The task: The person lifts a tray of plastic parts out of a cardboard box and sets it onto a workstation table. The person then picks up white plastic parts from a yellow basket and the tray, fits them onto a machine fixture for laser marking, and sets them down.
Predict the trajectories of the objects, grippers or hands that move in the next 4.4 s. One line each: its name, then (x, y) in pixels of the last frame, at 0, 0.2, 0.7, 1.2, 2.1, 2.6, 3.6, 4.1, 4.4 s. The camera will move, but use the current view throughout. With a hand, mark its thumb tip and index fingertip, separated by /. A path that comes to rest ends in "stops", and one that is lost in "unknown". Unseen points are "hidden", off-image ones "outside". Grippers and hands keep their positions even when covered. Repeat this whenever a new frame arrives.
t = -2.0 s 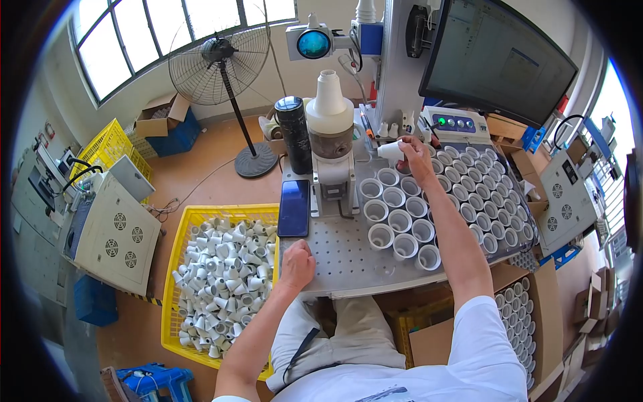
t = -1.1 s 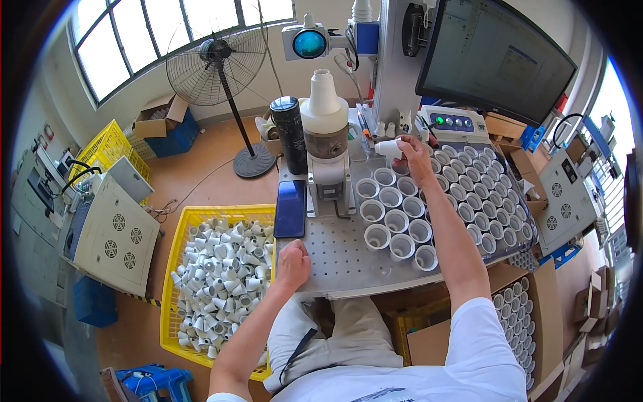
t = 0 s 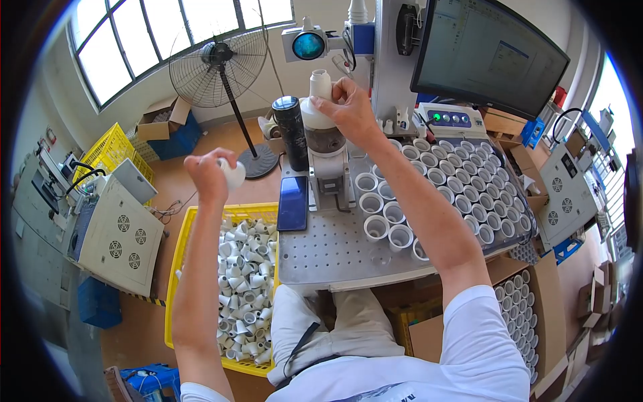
white plastic cone part: (232, 174) (214, 238) hidden hidden hidden hidden hidden hidden hidden
white plastic cone part: (320, 88) (321, 91) (321, 91) (321, 91) (321, 91) (321, 91) (237, 169) hidden hidden
white plastic cone part: (366, 183) (366, 183) (367, 178) (380, 148) (381, 146) (383, 143) (320, 88) stops
left hand: (223, 158)/(233, 165) (203, 226)/(212, 234) (208, 263)/(208, 265) (299, 242)/(301, 245) (304, 247)/(304, 249) (286, 229)/(294, 236) (228, 152)/(236, 156) (212, 238)/(216, 235) (286, 240)/(291, 241)
right hand: (316, 102)/(333, 100) (355, 113)/(365, 108) (365, 185)/(370, 170) (394, 137)/(382, 139) (395, 133)/(388, 146) (393, 141)/(392, 140) (318, 104)/(333, 102) (364, 210)/(369, 188) (364, 217)/(370, 200)

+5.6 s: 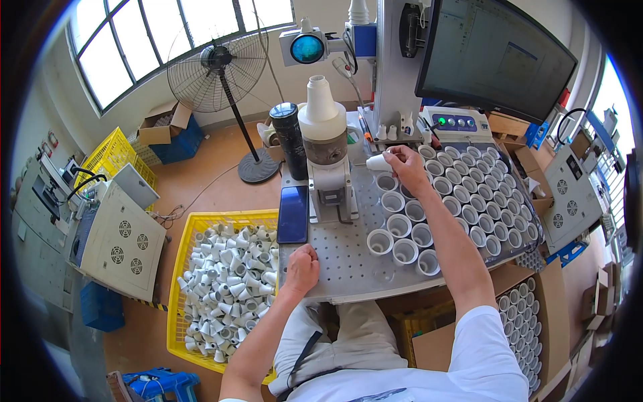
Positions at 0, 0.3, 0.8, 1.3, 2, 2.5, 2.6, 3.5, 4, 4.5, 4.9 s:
white plastic cone part: (320, 97) (320, 97) (320, 97) (320, 97) (212, 242) hidden hidden hidden hidden hidden hidden
white plastic cone part: (380, 163) (380, 163) (380, 162) (400, 117) (320, 98) stops
white plastic cone part: (380, 242) (380, 242) (380, 242) (380, 242) (380, 242) (379, 228) (375, 195) (385, 159) (387, 158) (396, 154) (387, 93)
left hand: (312, 260)/(313, 260) (312, 261)/(312, 261) (311, 256)/(312, 259) (276, 102)/(281, 94) (199, 229)/(210, 234) (221, 247)/(226, 246) (254, 248)/(260, 248) (310, 264)/(311, 266) (311, 264)/(311, 267) (289, 235)/(297, 242) (293, 75)/(296, 69)
right hand: (387, 154)/(389, 155) (388, 154)/(389, 155) (389, 154)/(390, 155) (400, 122)/(405, 119) (352, 143)/(362, 128) (386, 239)/(373, 212) (383, 202)/(379, 177) (394, 159)/(396, 150) (396, 160)/(399, 150) (398, 162)/(407, 157) (388, 98)/(398, 100)

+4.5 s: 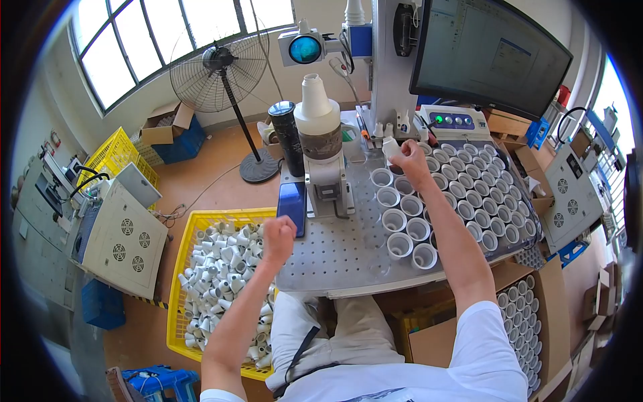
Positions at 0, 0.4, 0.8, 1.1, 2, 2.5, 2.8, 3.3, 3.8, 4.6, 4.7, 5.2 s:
white plastic cone part: (313, 95) (315, 96) (237, 160) (205, 250) hidden hidden hidden hidden hidden hidden hidden hidden
white plastic cone part: (392, 150) (380, 90) (314, 92) (315, 95) (315, 95) (315, 95) (315, 95) (315, 95) (315, 95) (247, 206) (237, 230) hidden
white plastic cone part: (381, 178) (381, 178) (381, 178) (381, 178) (380, 157) (389, 153) (389, 153) (390, 154) (409, 124) (313, 95) stops
left hand: (286, 228)/(294, 235) (289, 73)/(292, 68) (227, 146)/(235, 150) (193, 235)/(201, 242) (309, 256)/(309, 258) (311, 257)/(310, 259) (312, 258)/(310, 259) (312, 258)/(310, 260) (264, 130)/(274, 128) (240, 193)/(251, 199) (230, 214)/(240, 220) (200, 262)/(200, 263)
right hand: (393, 157)/(401, 153) (379, 94)/(389, 96) (307, 105)/(327, 107) (365, 147)/(373, 136) (387, 150)/(388, 147) (401, 144)/(397, 148) (401, 144)/(397, 149) (401, 145)/(396, 149) (409, 129)/(414, 127) (328, 105)/(341, 105) (367, 102)/(376, 103) (386, 153)/(396, 145)

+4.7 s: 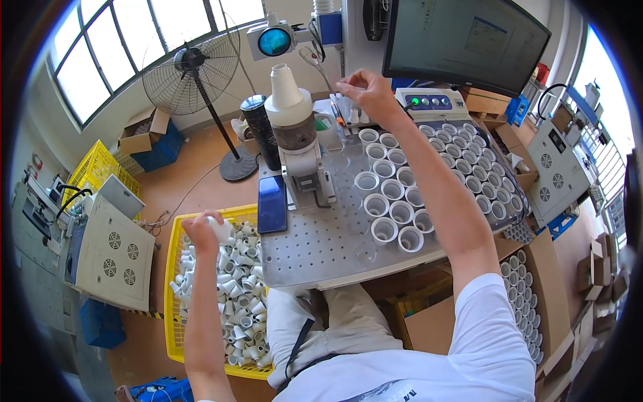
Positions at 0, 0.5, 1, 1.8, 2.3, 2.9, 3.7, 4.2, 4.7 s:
white plastic cone part: (284, 86) (284, 86) (284, 86) (284, 86) (284, 86) (284, 86) (204, 187) (191, 254) (187, 263)
white plastic cone part: (368, 136) (365, 133) (373, 131) (375, 129) (375, 130) (385, 115) (283, 86) stops
white plastic cone part: (376, 152) (376, 152) (376, 152) (376, 152) (376, 152) (376, 152) (373, 152) (371, 152) (370, 135)
left hand: (211, 215)/(222, 220) (188, 267)/(188, 268) (268, 246)/(274, 246) (295, 248)/(297, 251) (296, 248)/(297, 250) (237, 171)/(247, 178) (196, 172)/(204, 179) (168, 248)/(178, 242) (161, 258)/(177, 249)
right hand: (339, 88)/(347, 88) (363, 138)/(372, 130) (382, 123)/(383, 120) (384, 121)/(384, 121) (383, 122)/(383, 122) (392, 115)/(394, 113) (287, 99)/(300, 95) (370, 156)/(376, 146) (376, 122)/(379, 129)

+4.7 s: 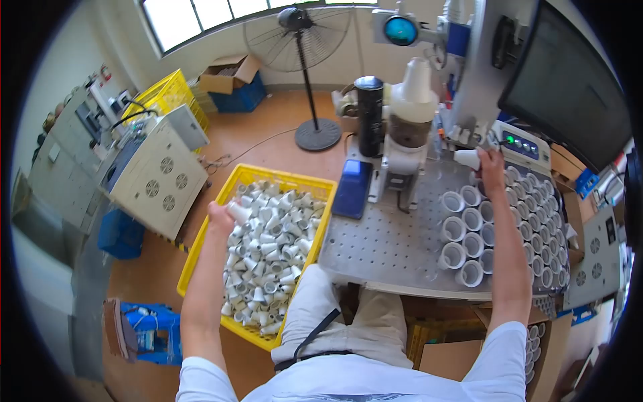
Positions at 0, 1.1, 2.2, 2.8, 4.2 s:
white plastic cone part: (416, 79) (416, 79) (417, 82) (234, 170) hidden
white plastic cone part: (467, 158) (470, 156) (489, 137) (413, 78) (415, 81)
white plastic cone part: (452, 202) (452, 202) (452, 202) (452, 202) (448, 164)
left hand: (215, 199)/(235, 196) (337, 233)/(342, 236) (409, 65)/(401, 54) (227, 155)/(228, 158) (285, 194)/(285, 192)
right hand: (479, 149)/(479, 156) (488, 150)/(484, 154) (498, 143)/(501, 143) (414, 90)/(430, 93) (453, 161)/(460, 157)

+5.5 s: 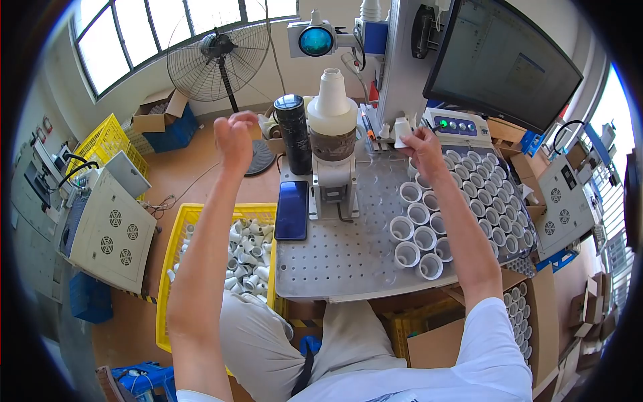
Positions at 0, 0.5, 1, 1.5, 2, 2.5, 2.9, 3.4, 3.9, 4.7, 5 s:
white plastic cone part: (333, 91) (258, 112) hidden hidden hidden hidden hidden hidden hidden hidden hidden
white plastic cone part: (403, 133) (337, 84) (331, 90) stops
white plastic cone part: (410, 192) (410, 192) (410, 192) (404, 173) (384, 169) stops
left hand: (241, 124)/(253, 122) (241, 91)/(254, 106) (190, 225)/(187, 224) (214, 230)/(213, 225) (207, 224)/(207, 220) (302, 386)/(309, 374) outside/(317, 387) outside/(315, 399) (307, 377)/(316, 374) (327, 377)/(326, 374) (326, 376)/(327, 369)
right hand: (402, 137)/(410, 137) (331, 95)/(350, 100) (402, 182)/(405, 164) (405, 170)/(406, 153) (393, 166)/(394, 156) (395, 169)/(397, 158) (394, 165)/(395, 155) (393, 164)/(393, 156) (392, 166)/(393, 157) (395, 167)/(398, 158) (397, 166)/(399, 157)

